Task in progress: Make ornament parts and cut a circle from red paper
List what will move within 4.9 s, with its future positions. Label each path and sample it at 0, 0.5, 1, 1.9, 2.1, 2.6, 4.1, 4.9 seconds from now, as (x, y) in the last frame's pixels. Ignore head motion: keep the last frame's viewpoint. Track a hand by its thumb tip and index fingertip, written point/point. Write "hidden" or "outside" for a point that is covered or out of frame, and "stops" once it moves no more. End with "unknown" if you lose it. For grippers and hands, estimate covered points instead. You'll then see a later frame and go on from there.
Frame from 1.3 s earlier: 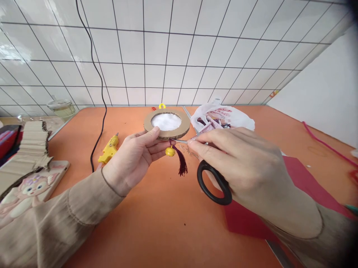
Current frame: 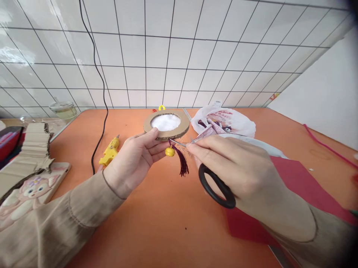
left hand: (161, 129)/(170, 131) (162, 131)/(172, 131) (159, 133)/(169, 131) (163, 133)/(174, 134) (164, 132)/(175, 134) (161, 135)/(172, 133) (165, 134)/(168, 134) (168, 135)/(170, 133)
right hand: (198, 150)/(193, 159) (204, 144)/(192, 151) (207, 147)/(197, 150) (204, 146)/(195, 150) (205, 146)/(196, 150) (203, 147)/(196, 151) (202, 150)/(198, 163) (199, 147)/(197, 160)

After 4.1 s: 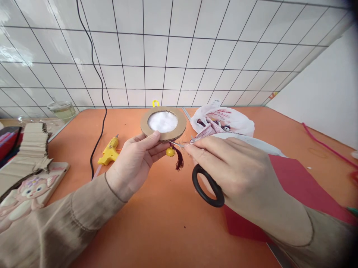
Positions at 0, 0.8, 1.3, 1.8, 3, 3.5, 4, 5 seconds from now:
black-handled scissors: (199, 159) (197, 158) (197, 159) (198, 160) (211, 161) (209, 161) (205, 158) hidden
right hand: (200, 149)/(197, 162) (198, 146)/(195, 159) (197, 148)/(192, 159) (200, 149)/(195, 160) (216, 149)/(200, 156) (216, 147)/(201, 158) (216, 146)/(199, 154) unknown

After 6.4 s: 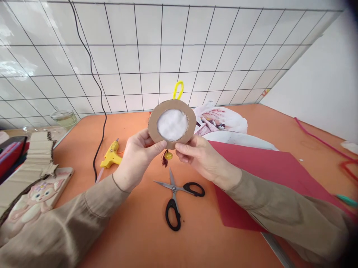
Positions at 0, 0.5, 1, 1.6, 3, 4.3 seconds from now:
round cardboard ornament with bell and tassel: (172, 125) (175, 121) (176, 121) (203, 98) (173, 123) (172, 134)
left hand: (172, 139)/(168, 134) (155, 125)/(176, 138) (167, 142)/(170, 150) (155, 144)/(156, 142) (178, 148)/(176, 146) (150, 134)/(152, 129)
right hand: (173, 144)/(180, 147) (177, 138)/(186, 144) (176, 138)/(187, 144) (193, 121)/(198, 122) (175, 139)/(182, 144) (180, 137)/(186, 151)

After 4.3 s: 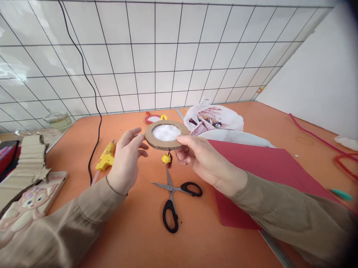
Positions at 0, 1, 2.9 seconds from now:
round cardboard ornament with bell and tassel: (167, 134) (163, 141) (174, 154)
black-handled scissors: (173, 194) (173, 194) (260, 176)
left hand: (144, 135)/(146, 130) (163, 145)/(171, 139) (172, 160)/(185, 151)
right hand: (175, 137)/(182, 151) (178, 141)/(185, 160) (231, 159)/(221, 171)

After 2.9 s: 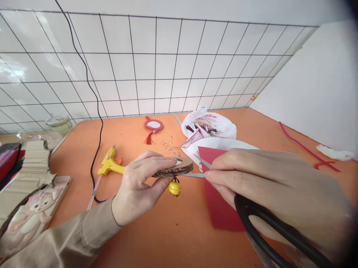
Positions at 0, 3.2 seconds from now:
round cardboard ornament with bell and tassel: (173, 167) (164, 161)
black-handled scissors: (238, 194) (218, 193)
left hand: (171, 172)/(183, 166) (167, 166)/(178, 165)
right hand: (220, 175)/(211, 184) (223, 179)/(204, 190)

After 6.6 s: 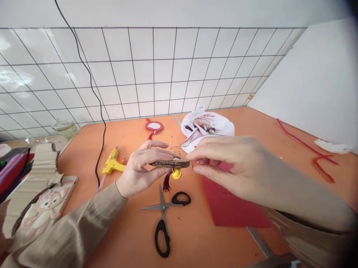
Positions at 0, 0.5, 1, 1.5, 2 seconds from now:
round cardboard ornament with bell and tassel: (171, 162) (169, 163) (192, 208) (196, 215) (200, 218)
yellow hot glue gun: (112, 163) (112, 163) (112, 163) (115, 159) (143, 95)
left hand: (173, 169)/(178, 161) (175, 170)/(179, 164) (203, 227)/(208, 227) (207, 222)/(214, 238) (215, 230)/(216, 227)
right hand: (194, 158)/(190, 167) (183, 160)/(178, 167) (135, 164)/(130, 155) (123, 163)/(117, 156) (153, 108)/(145, 91)

